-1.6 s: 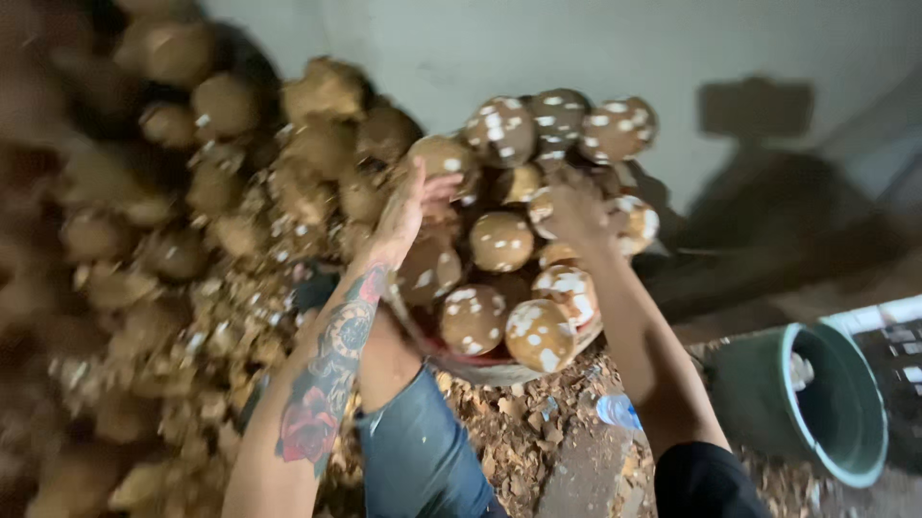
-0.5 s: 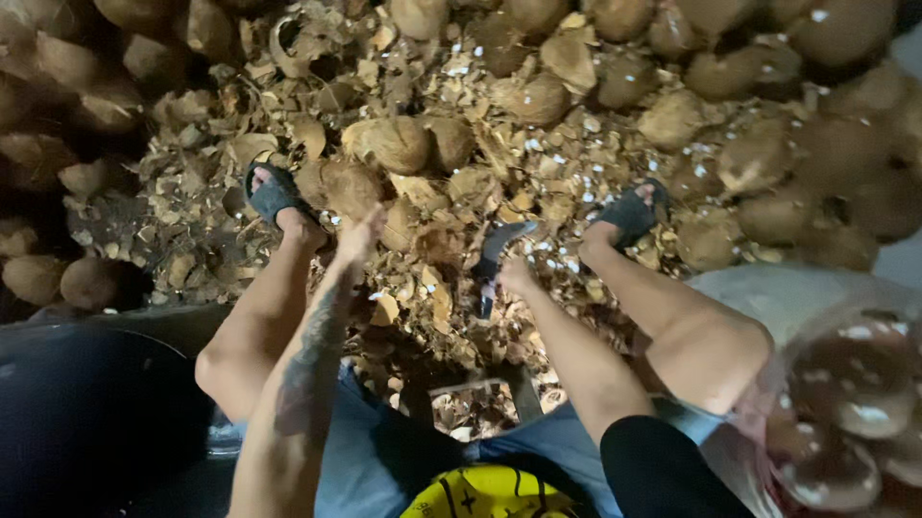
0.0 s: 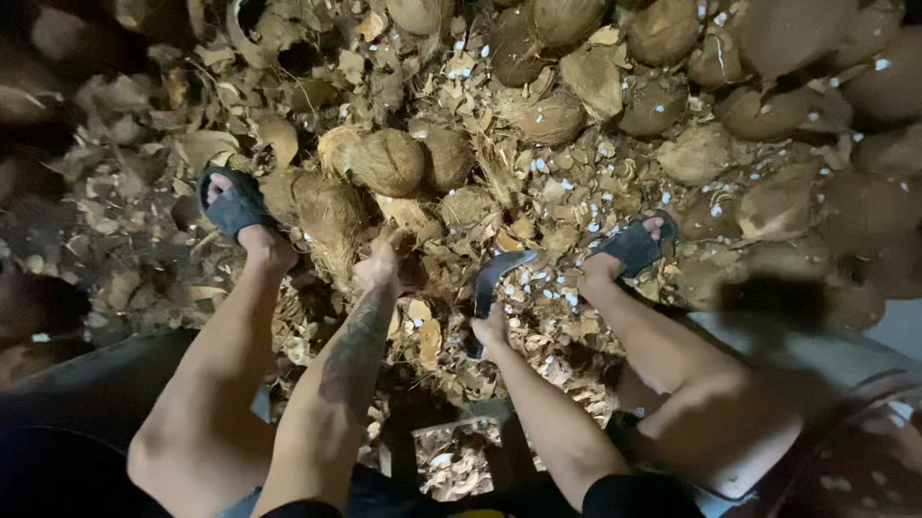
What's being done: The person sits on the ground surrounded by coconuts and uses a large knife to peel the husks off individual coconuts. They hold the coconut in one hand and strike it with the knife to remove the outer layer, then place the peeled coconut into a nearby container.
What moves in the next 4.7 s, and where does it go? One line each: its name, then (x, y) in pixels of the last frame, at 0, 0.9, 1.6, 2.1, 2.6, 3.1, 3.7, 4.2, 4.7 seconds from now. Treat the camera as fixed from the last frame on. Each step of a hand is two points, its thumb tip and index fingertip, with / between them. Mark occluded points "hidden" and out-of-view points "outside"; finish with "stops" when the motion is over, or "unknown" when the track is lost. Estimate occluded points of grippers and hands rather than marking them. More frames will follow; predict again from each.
large curved knife with black handle: (490, 282) (504, 303) (499, 376) (500, 356) (552, 371) (549, 393) (595, 439) (739, 422) (720, 288)
round brown coconut: (395, 250) (390, 281) (445, 389) (435, 399) (445, 439) (446, 462) (451, 495) (423, 487) (352, 384)
left hand: (404, 244)/(395, 257) (416, 280)/(378, 287) (406, 396)/(431, 334) (418, 399)/(433, 353) (444, 511)/(464, 399) (492, 425)/(479, 381) (464, 473)/(497, 401) (413, 496)/(475, 414) (321, 371)/(376, 346)
right hand: (465, 323)/(483, 310) (475, 337)/(480, 333) (453, 420)/(478, 394) (488, 421)/(490, 394) (466, 433)/(491, 408) (468, 486)/(505, 473) outside (596, 476)/(648, 460) (620, 311)/(656, 306)

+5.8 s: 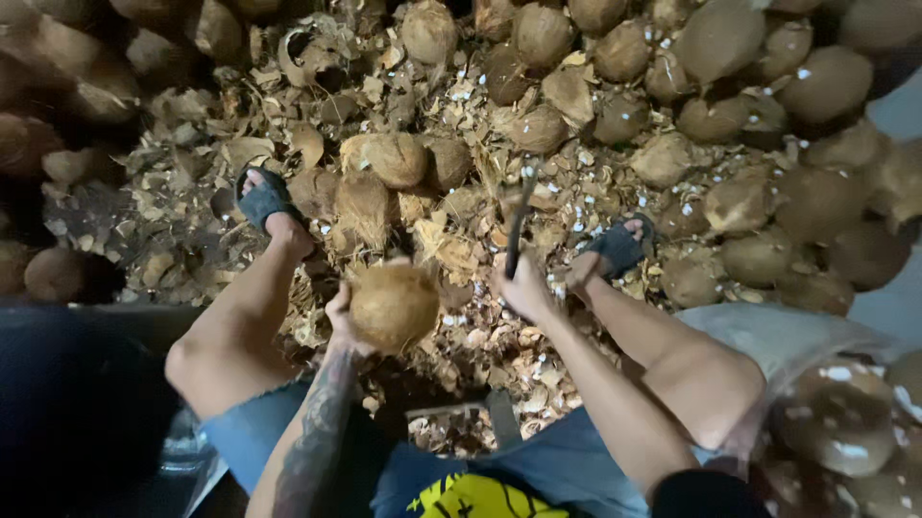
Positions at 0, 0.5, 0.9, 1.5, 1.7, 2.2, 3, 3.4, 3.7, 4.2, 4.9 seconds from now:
large curved knife with black handle: (516, 237) (492, 379) (447, 386) (434, 364) (436, 358) (429, 377) (442, 366) (414, 366) (467, 360) (447, 377) (454, 381)
round brown coconut: (392, 307) (400, 324) (384, 326) (376, 318) (373, 314) (382, 329) (388, 320) (384, 324) (383, 339) (391, 322) (389, 332)
left hand: (361, 280)/(392, 279) (370, 301)/(391, 295) (350, 306)/(379, 299) (343, 306)/(368, 294) (335, 307)/(363, 294) (351, 316)/(374, 301) (355, 311)/(377, 295) (357, 311)/(377, 300) (341, 321)/(379, 311) (357, 310)/(382, 295) (351, 316)/(381, 301)
right hand: (495, 280)/(505, 270) (460, 454)/(474, 458) (449, 435)/(451, 433) (442, 426)/(448, 424) (447, 424)/(450, 425) (438, 430)/(445, 429) (432, 415)/(432, 416) (437, 441)/(433, 415) (454, 393)/(454, 384) (452, 443)/(457, 448) (454, 433)/(460, 447)

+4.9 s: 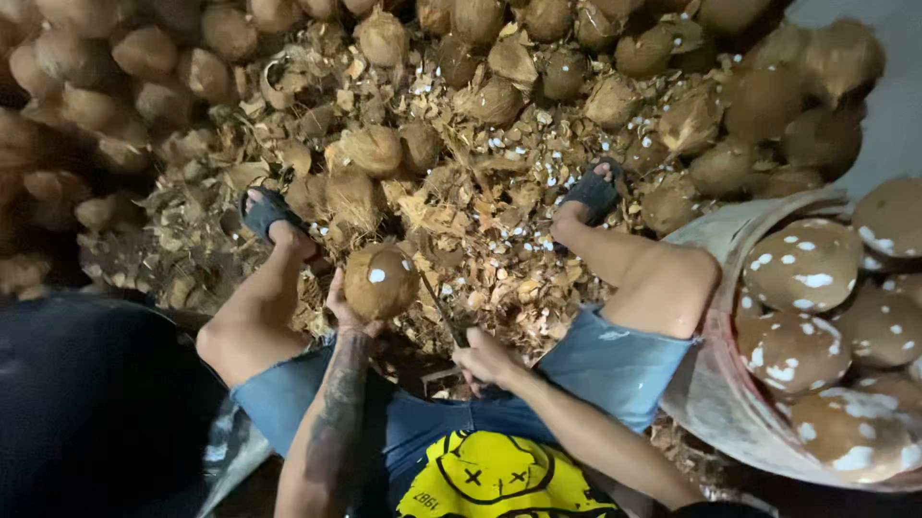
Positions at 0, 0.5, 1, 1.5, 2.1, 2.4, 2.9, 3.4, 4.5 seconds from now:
large curved knife with black handle: (445, 317) (460, 345) (434, 304) (460, 289) (440, 314) (428, 303) (478, 315) (471, 280) (451, 308)
round brown coconut: (380, 282) (380, 282) (384, 285) (382, 283) (392, 285) (385, 275) (387, 275) (400, 284) (382, 277)
left hand: (342, 267)/(369, 257) (347, 266)/(373, 258) (350, 262)/(375, 257) (348, 270)/(373, 262) (361, 268)/(381, 262) (365, 267)/(380, 262) (362, 267)/(382, 258) (373, 269)/(392, 263) (348, 269)/(369, 255)
right hand: (453, 363)/(461, 376) (451, 368)/(456, 378) (445, 361)/(446, 344) (450, 352)/(468, 358) (449, 388)/(461, 406) (449, 363)/(445, 345) (463, 378)/(469, 385) (461, 368)/(471, 378) (462, 366)/(469, 375)

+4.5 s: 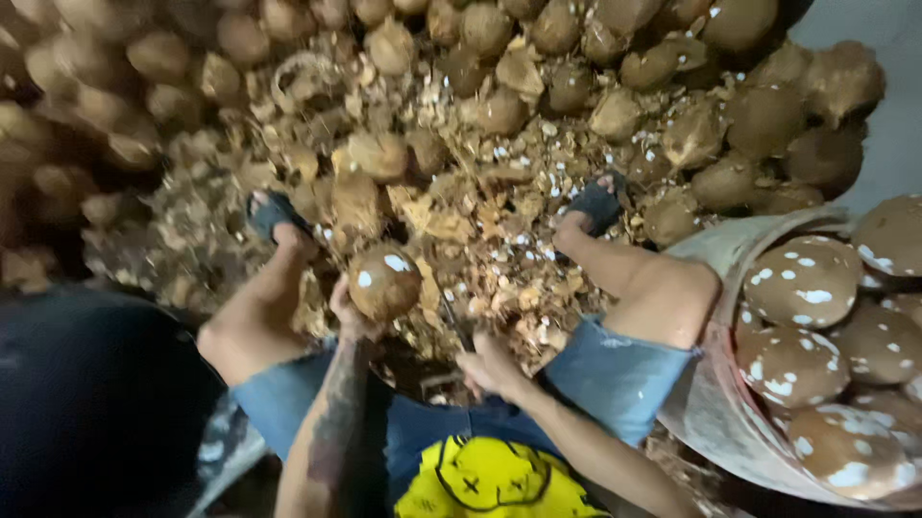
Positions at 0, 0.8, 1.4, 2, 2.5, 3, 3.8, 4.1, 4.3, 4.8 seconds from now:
large curved knife with black handle: (452, 317) (451, 293) (455, 304) (459, 314) (451, 315) (452, 346) (429, 320) (455, 292) (426, 305) (473, 334)
right hand: (461, 375)/(468, 385) (455, 367)/(460, 375) (460, 371)/(463, 369) (455, 376)/(469, 395) (447, 362)/(463, 376) (446, 375)/(446, 378) (446, 377)/(452, 378) (438, 388)/(456, 386) (432, 364)/(439, 340) (447, 365)/(449, 358)

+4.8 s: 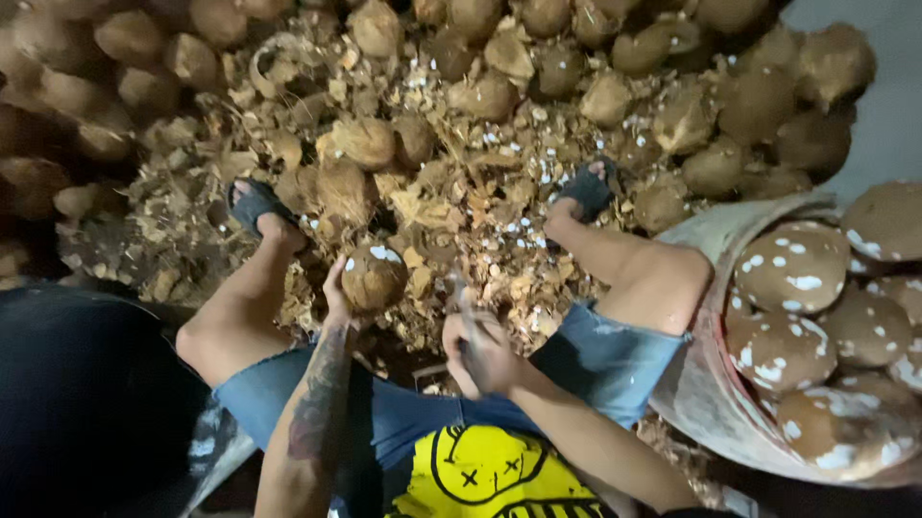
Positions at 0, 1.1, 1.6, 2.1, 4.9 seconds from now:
large curved knife with black handle: (467, 324) (434, 316) (446, 308) (421, 303) (478, 308)
right hand: (441, 356)/(443, 349) (443, 383)/(459, 402) (455, 357)/(466, 362) (432, 369)/(446, 367) (470, 333)/(468, 339)

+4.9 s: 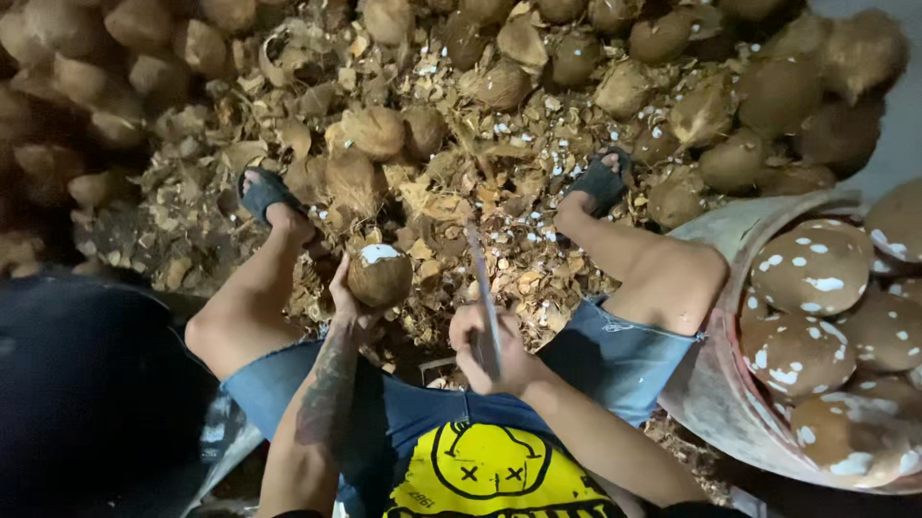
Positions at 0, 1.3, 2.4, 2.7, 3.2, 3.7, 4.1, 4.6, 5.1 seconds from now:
large curved knife with black handle: (484, 302) (436, 292) (469, 322) (462, 305) (440, 306) (484, 350) (423, 299) (458, 276) (450, 309)
left hand: (348, 257)/(375, 254) (352, 254)/(376, 252) (353, 253)/(378, 250) (353, 252)/(378, 250) (375, 252)/(398, 266) (355, 250)/(377, 251) (337, 250)/(369, 247) (346, 257)/(375, 253) (369, 264)/(388, 264)
right hand: (475, 327)/(473, 333) (442, 351)/(444, 348) (444, 369)/(456, 369) (455, 346)/(464, 351) (460, 347)/(467, 337) (455, 348)/(457, 341) (450, 365)/(451, 343) (464, 333)/(474, 346) (463, 359)/(474, 366)

